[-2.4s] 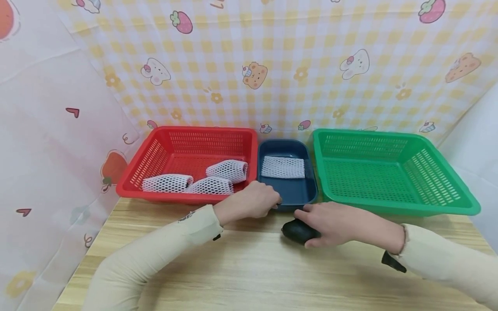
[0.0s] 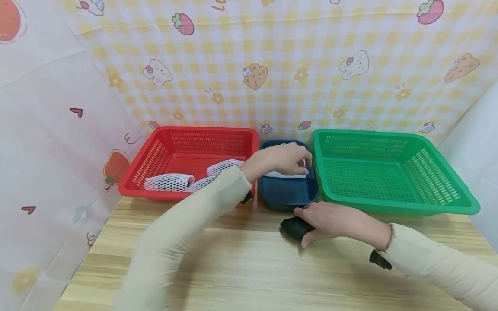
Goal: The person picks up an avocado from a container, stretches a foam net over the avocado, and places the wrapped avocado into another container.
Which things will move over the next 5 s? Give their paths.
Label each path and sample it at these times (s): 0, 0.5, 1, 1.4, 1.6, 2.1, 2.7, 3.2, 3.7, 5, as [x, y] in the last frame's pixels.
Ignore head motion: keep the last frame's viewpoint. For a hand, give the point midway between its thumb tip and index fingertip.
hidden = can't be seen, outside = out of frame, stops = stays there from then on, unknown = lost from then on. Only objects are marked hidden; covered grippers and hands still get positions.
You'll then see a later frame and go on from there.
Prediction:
white foam net sleeve: [285, 174] [285, 174] [287, 170] [288, 170] [289, 171] [289, 167] stops
left hand: [307, 172] [304, 161] [298, 163] [293, 166] [292, 166] [290, 163] [294, 159] [297, 157] [297, 156] [287, 161]

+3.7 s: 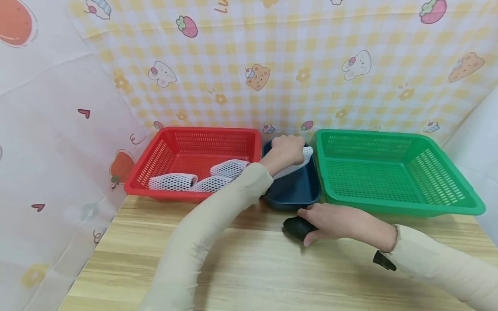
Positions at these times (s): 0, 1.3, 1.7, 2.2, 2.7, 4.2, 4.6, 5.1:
white foam net sleeve: [290, 167] [292, 164] [286, 167] [281, 165] [278, 168] [283, 168] [280, 167] [272, 176]
left hand: [299, 156] [289, 161] [281, 163] [277, 163] [280, 162] [259, 174] [254, 160] [244, 151]
right hand: [300, 234] [300, 232] [300, 230] [302, 209] [304, 180] [311, 174] [309, 185] [298, 210]

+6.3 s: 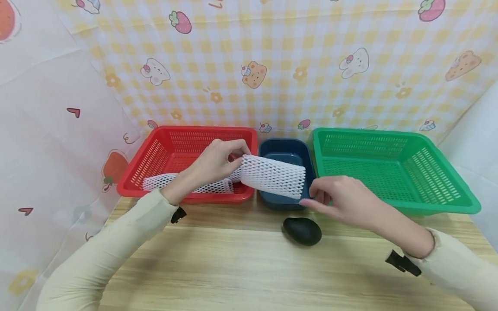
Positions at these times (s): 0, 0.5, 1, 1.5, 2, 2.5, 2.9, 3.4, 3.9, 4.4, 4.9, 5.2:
dark green avocado: [302, 231] [302, 231] [300, 231] [300, 231] [302, 226] [308, 212] [317, 197] [324, 179] [317, 175] [308, 173] [307, 175] [306, 176]
white foam net sleeve: [273, 176] [273, 177] [273, 178] [274, 179] [272, 178] [271, 174] [269, 168] [268, 167] [272, 170] [279, 170] stops
left hand: [246, 161] [245, 162] [247, 166] [247, 166] [245, 166] [243, 161] [241, 156] [238, 156] [242, 159] [251, 162] [250, 161] [261, 160]
right hand: [305, 206] [300, 232] [298, 236] [297, 235] [299, 229] [306, 215] [314, 199] [322, 183] [315, 176] [303, 173] [302, 178] [301, 179]

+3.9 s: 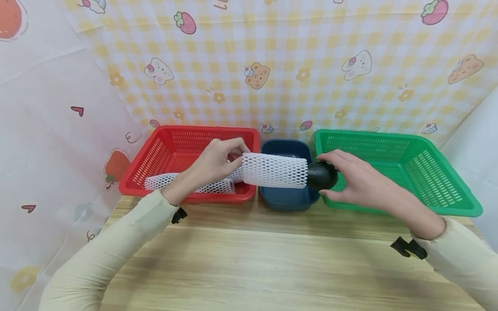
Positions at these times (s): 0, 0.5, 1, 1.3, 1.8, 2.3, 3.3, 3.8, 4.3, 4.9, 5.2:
dark green avocado: [320, 175] [311, 173] [310, 175] [309, 177] [307, 177] [302, 175] [299, 172] [295, 174] [293, 175] stops
white foam net sleeve: [275, 170] [281, 170] [281, 172] [282, 173] [289, 176] stops
left hand: [245, 159] [253, 162] [253, 161] [264, 160] [296, 179] [291, 177] [293, 175] [295, 177] stops
right hand: [317, 177] [306, 174] [305, 179] [303, 179] [301, 177] [304, 179] [307, 174] [305, 177] stops

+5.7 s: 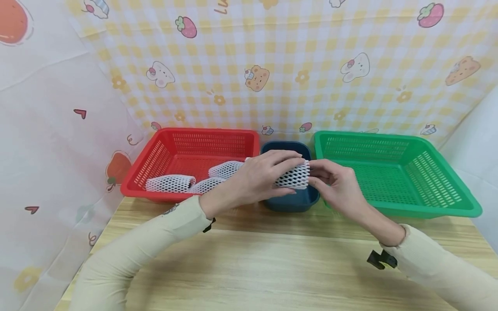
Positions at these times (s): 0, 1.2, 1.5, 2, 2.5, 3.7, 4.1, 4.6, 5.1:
left hand: [298, 180] [301, 178] [301, 178] [299, 179] [295, 178] [300, 189] [301, 186] [280, 181] [275, 182]
right hand: [303, 174] [301, 174] [301, 174] [300, 175] [310, 169] [283, 175] [284, 176] [286, 176] [286, 180]

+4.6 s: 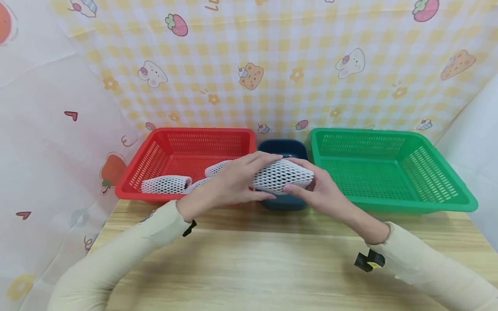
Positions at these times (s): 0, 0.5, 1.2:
dark green avocado: [279, 176] [276, 179] [216, 155]
white foam net sleeve: [281, 176] [278, 179] [220, 155]
left hand: [275, 180] [271, 182] [217, 158]
right hand: [281, 176] [282, 179] [322, 191]

